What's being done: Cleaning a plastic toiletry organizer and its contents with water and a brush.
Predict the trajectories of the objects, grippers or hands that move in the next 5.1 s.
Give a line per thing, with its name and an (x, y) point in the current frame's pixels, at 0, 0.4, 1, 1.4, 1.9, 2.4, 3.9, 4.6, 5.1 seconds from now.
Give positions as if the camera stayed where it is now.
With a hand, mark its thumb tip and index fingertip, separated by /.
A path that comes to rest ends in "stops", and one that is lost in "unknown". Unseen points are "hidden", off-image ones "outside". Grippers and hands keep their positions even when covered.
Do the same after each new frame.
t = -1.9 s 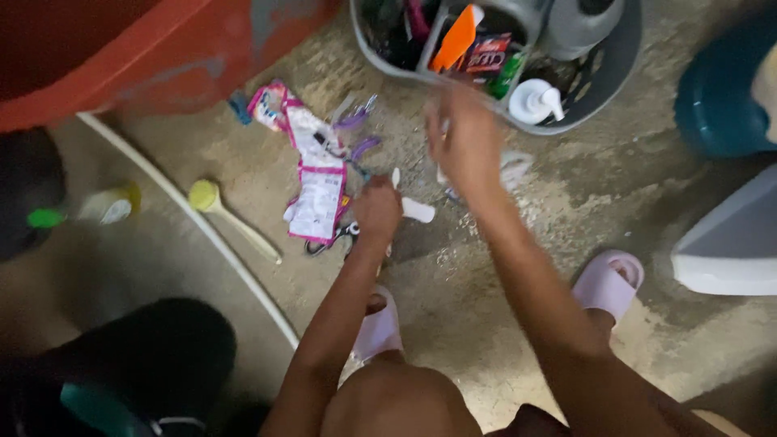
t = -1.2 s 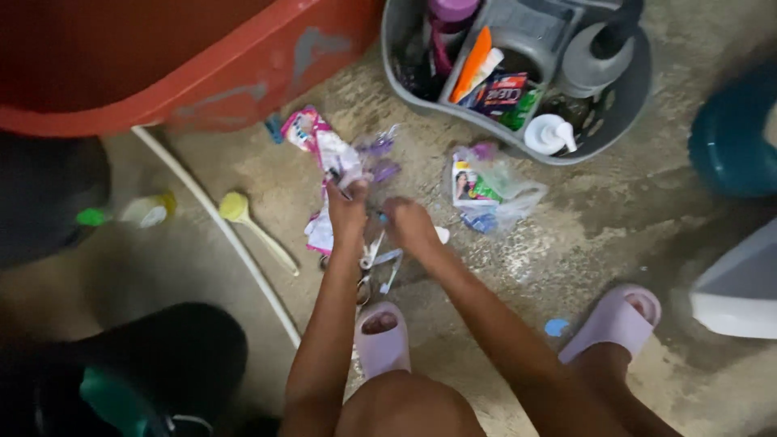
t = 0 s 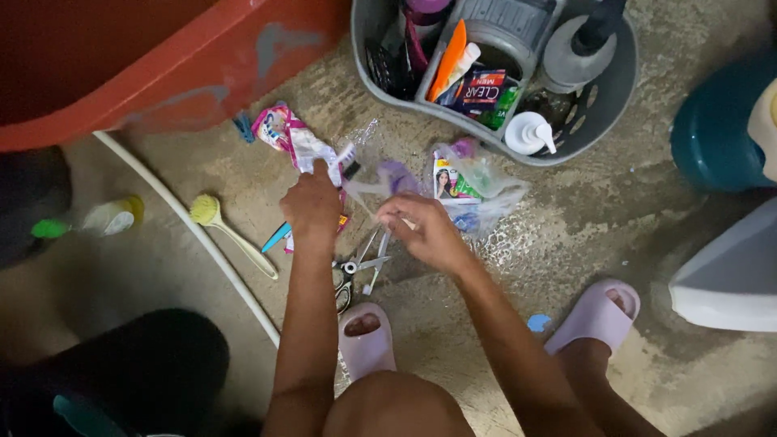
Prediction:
pink and white sachet strip: (306, 152) (306, 152) (306, 152) (306, 152) (311, 182) (259, 233) (278, 212) (276, 227) (276, 227)
purple and black toothbrushes: (318, 194) (382, 217) (423, 26) (443, 68) stops
purple plastic rings: (398, 177) (394, 191) (403, 193) (406, 197) (410, 200) (415, 224) stops
left hand: (329, 185)/(321, 181) (387, 248)/(377, 214) (449, 16)/(438, 18) (446, 109)/(399, 52) (284, 139)/(263, 133) (247, 228)/(233, 205) (264, 230)/(227, 215) (472, 182)/(470, 179) (493, 214)/(496, 208)
right hand: (389, 221)/(382, 211) (389, 183)/(392, 180) (421, 184)/(416, 162) (388, 208)/(386, 183) (406, 207)/(401, 192) (295, 240)/(296, 203) (460, 193)/(460, 183) (506, 208)/(507, 200) (487, 211)/(486, 210)

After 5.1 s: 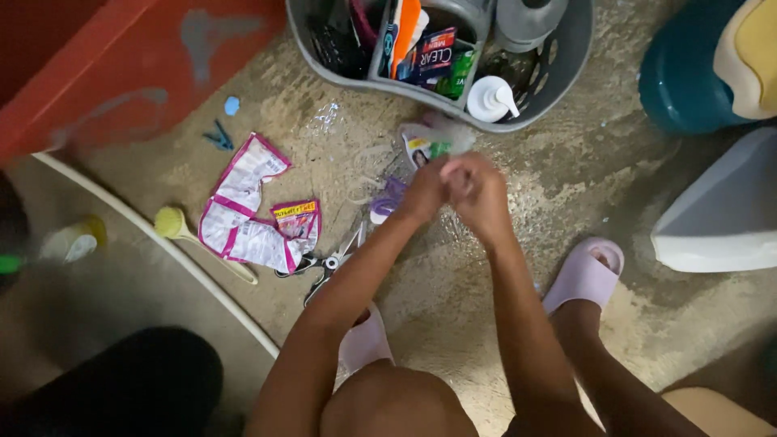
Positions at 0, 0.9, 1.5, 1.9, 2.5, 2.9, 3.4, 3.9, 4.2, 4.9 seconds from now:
green water dipper: outside outside outside outside (128, 433) outside (106, 304) (266, 147) (274, 152) (338, 172)
white soap bar: (379, 216) (379, 216) (399, 202) (280, 256) (161, 336) (207, 298) (287, 193) (378, 73) outside outside
clear bottle with black pump: (528, 16) (528, 16) (528, 16) (528, 16) (528, 16) (528, 16) (528, 16) (528, 16) (528, 16) outside
clear plastic bag of sachets: (435, 148) (427, 152) (345, 112) stops
purple plastic rings: (388, 197) (388, 198) (277, 177) stops
left hand: (461, 177)/(463, 171) (371, 208)/(376, 194) (387, 205)/(387, 194) (210, 329)/(182, 291) outside outside outside/(130, 432) (258, 261)/(263, 247) (268, 251)/(277, 247) (277, 199)/(268, 159)
right hand: (452, 175)/(450, 174) (421, 157)/(398, 155) (429, 192)/(410, 176) (268, 281)/(267, 276) (121, 386)/(121, 381) (150, 345)/(160, 345) (184, 260)/(193, 267) (366, 103)/(353, 68) outside outside

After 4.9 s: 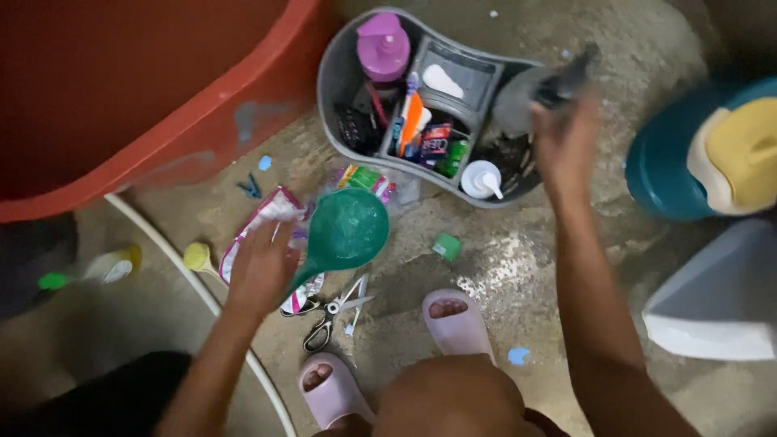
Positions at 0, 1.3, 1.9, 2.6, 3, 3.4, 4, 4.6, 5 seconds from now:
clear bottle with black pump: (534, 100) (382, 77) (389, 106) (365, 119) (357, 140) (355, 141) stops
bunch of pink and black sachets: (362, 121) hidden hidden (332, 135) (256, 158) (472, 120) (506, 109) (520, 105) (514, 111)
left hand: (295, 253)/(293, 220) (379, 96)/(377, 85) (391, 115)/(387, 108) (312, 144)/(308, 120) (241, 195)/(217, 140) (425, 155)/(435, 91) (494, 72)/(480, 64) (500, 139)/(501, 131) (495, 93)/(494, 67)
right hand: (534, 109)/(566, 83) (365, 86)/(386, 53) (376, 116)/(394, 85) (352, 138)/(366, 106) (355, 153)/(363, 131) (441, 221)/(432, 207) (536, 86)/(514, 105) (517, 114)/(541, 78) (535, 93)/(539, 93)

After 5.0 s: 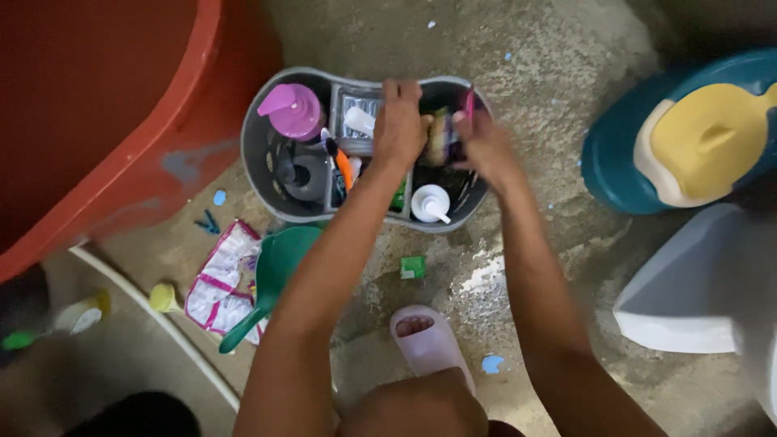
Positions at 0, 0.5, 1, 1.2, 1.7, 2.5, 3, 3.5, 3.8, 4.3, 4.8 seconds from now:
pink and white sachet strip: (223, 279) (223, 279) (223, 279) (223, 284) (106, 366) (39, 361) (148, 332) (165, 311) (192, 305) (199, 306) (147, 341)
bunch of pink and black sachets: (452, 131) (446, 146) (402, 200) stops
left hand: (428, 116)/(422, 91) (354, 138)/(357, 122) (190, 322)/(156, 295) (201, 317)/(165, 305) outside/(26, 400) outside (88, 433)/(47, 432) (89, 412)/(106, 373) (130, 386)/(125, 378) (80, 377)/(82, 352) (106, 407)/(49, 365)
right hand: (465, 115)/(472, 112) (457, 164)/(453, 156) (269, 302)/(245, 296) (227, 321)/(211, 314) (127, 372)/(68, 339) (118, 388)/(153, 362) (92, 370)/(93, 351) (63, 366)/(66, 355) (96, 345)/(110, 338) (134, 341)/(146, 315) (83, 415)/(82, 359)

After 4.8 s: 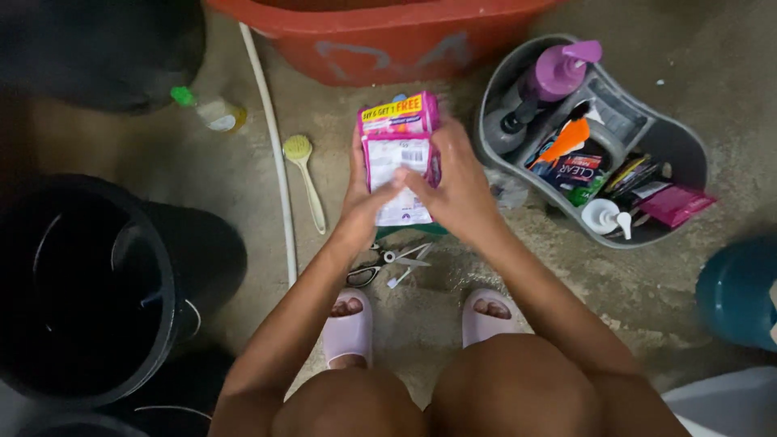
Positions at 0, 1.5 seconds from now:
pink and white sachet strip: (399, 160) outside
bunch of pink and black sachets: (659, 194) (699, 212)
left hand: (409, 182)/(364, 120) (762, 171)/outside
right hand: (399, 175)/(425, 133) (725, 227)/(752, 219)

